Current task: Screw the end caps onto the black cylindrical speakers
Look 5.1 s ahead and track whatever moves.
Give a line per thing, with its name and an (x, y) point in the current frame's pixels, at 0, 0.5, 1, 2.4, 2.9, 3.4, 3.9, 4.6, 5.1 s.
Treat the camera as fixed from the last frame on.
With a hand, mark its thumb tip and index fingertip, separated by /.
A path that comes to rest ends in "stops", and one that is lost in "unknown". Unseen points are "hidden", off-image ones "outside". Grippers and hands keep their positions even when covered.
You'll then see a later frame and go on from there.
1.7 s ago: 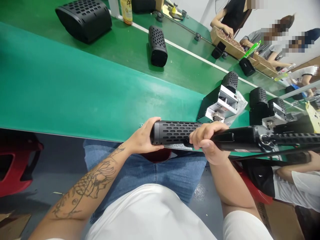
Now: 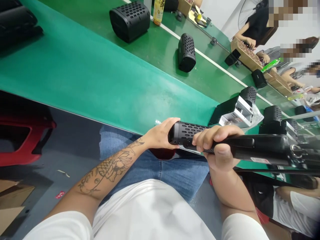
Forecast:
black electric screwdriver: (245, 147) (234, 148) (302, 130) (279, 143) outside (287, 162) (274, 157) (276, 124) (304, 159)
black perforated cylindrical speaker: (191, 135) (191, 135) (196, 131) (229, 82) stops
black perforated cylindrical speaker: (186, 53) (186, 53) (186, 53) (200, 54) (202, 135) (203, 137) (201, 137) (200, 136) (203, 135)
left hand: (177, 147)/(182, 120) (178, 147)/(182, 120) (171, 142)/(175, 119) (203, 61)/(194, 53) (166, 139)/(178, 120) (165, 142)/(182, 123) (165, 142)/(180, 122) (166, 143)/(176, 121) (169, 145)/(178, 121)
right hand: (217, 146)/(216, 145) (196, 149)/(204, 150) (280, 116)/(268, 120) (269, 135)/(262, 136) outside/(302, 175) (267, 153)/(258, 155) (249, 151)/(248, 154) (273, 111)/(265, 118) (303, 155)/(282, 148)

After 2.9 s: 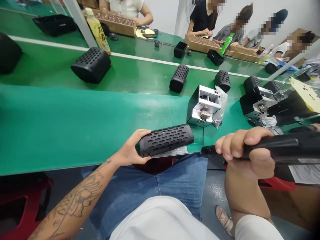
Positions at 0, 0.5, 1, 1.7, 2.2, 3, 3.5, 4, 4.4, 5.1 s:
black electric screwdriver: (267, 149) (234, 138) (223, 137) (230, 100) (243, 130) (197, 140) (202, 139) (230, 102) (238, 120) (165, 152)
left hand: (149, 154)/(151, 132) (150, 157)/(154, 133) (150, 157)/(152, 133) (152, 157)/(148, 133) (155, 158)/(149, 133) (156, 159)/(152, 134) (155, 157)/(151, 134) (155, 157)/(150, 134) (156, 157)/(152, 133) (160, 158)/(155, 134)
right hand: (259, 150)/(245, 147) (213, 137)/(217, 139) (199, 141)/(209, 142) (220, 90)/(223, 97) (238, 128)/(228, 125) (167, 150)/(182, 147) (184, 147)/(190, 139) (219, 91)/(222, 98) (229, 109)/(227, 113) (131, 173)/(152, 156)

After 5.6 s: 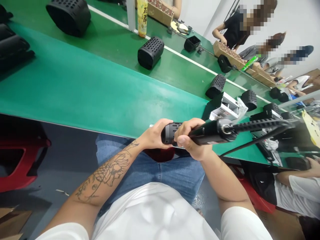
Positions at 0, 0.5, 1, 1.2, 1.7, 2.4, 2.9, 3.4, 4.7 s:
black electric screwdriver: (205, 133) (263, 112) (258, 116) (284, 131) (253, 133) (246, 132) (251, 112) (267, 130) (268, 110)
left hand: (170, 145)/(172, 123) (176, 175)/(184, 160) (176, 138)/(186, 122) (177, 140)/(184, 120) (178, 140)/(185, 120) (179, 140)/(185, 120) (179, 137)/(183, 119) (167, 142)/(168, 115) (168, 142)/(169, 118)
right hand: (172, 144)/(181, 139) (256, 98)/(248, 107) (254, 105)/(248, 112) (273, 123)/(260, 126) (234, 128)/(232, 133) (226, 132)/(226, 135) (246, 101)/(242, 108) (261, 126)/(250, 125) (256, 100)/(248, 107)

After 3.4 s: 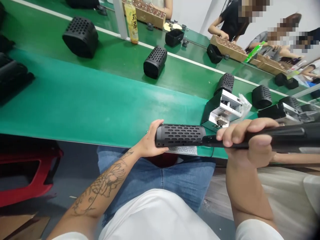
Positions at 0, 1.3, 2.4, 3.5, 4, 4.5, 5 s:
black electric screwdriver: (267, 139) (270, 110) (207, 133) (255, 114) (252, 112) (260, 119) (287, 151)
black perforated cylindrical speaker: (180, 135) (180, 135) (175, 137) (173, 135) (196, 76) (200, 77) (200, 77)
black perforated cylindrical speaker: (155, 62) (155, 62) (155, 62) (155, 62) (155, 62) (180, 50) (173, 114)
left hand: (166, 148)/(163, 121) (166, 148)/(164, 124) (169, 150)/(167, 123) (160, 146)/(158, 123) (191, 92)/(181, 76) (174, 77)/(162, 62) (158, 128)/(154, 104)
right hand: (258, 134)/(248, 131) (254, 100)/(248, 107) (175, 147)/(181, 135) (229, 109)/(224, 110) (244, 103)/(244, 110) (251, 117)/(247, 118) (286, 156)/(276, 149)

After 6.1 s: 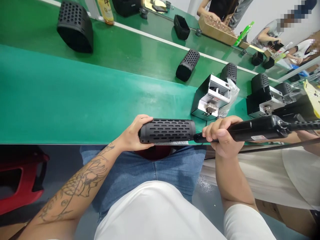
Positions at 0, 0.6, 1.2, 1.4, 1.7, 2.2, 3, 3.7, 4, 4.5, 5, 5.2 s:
black electric screwdriver: (240, 131) (233, 135) (245, 97) (259, 107) (238, 135) (215, 133) (209, 131) (246, 95) (273, 103) (194, 147) (173, 136) (172, 133)
left hand: (153, 143)/(154, 119) (153, 144)/(154, 119) (152, 143)/(151, 119) (153, 143)/(151, 119) (154, 143)/(153, 119) (156, 143)/(154, 119) (156, 144)/(154, 119) (155, 144)/(153, 119) (156, 145)/(154, 120) (158, 146)/(156, 121) stops
right hand: (215, 129)/(221, 133) (207, 140)/(215, 140) (238, 86)/(235, 95) (250, 96)/(244, 103) (230, 144)/(215, 135) (193, 138)/(196, 136) (176, 145)/(188, 138) (237, 82)/(236, 92) (255, 89)/(252, 99) (163, 165)/(176, 149) (132, 152)/(158, 142) (132, 151)/(156, 142)

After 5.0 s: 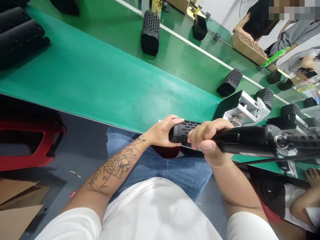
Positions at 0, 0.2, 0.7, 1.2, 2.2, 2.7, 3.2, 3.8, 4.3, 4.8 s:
black electric screwdriver: (238, 140) (231, 137) (319, 138) (281, 118) (281, 139) (276, 139) (296, 112) (284, 120) (289, 138) (259, 130)
black perforated cylindrical speaker: (191, 133) (191, 133) (186, 132) (192, 134) (189, 127) (190, 127) (190, 126) (191, 126) stops
left hand: (178, 145)/(184, 121) (178, 144)/(184, 121) (179, 157)/(174, 137) (188, 148)/(207, 142) (187, 138)/(198, 119) (188, 138)/(199, 119) (188, 137)/(197, 116) (187, 138)/(192, 116) stops
right hand: (196, 144)/(206, 141) (191, 144)/(200, 141) (297, 131)/(265, 126) (276, 105)/(266, 111) (259, 134)/(252, 138) (246, 137)/(247, 139) (285, 99)/(279, 107) (281, 108)/(271, 115) (267, 139)/(251, 137) (228, 131)/(231, 135)

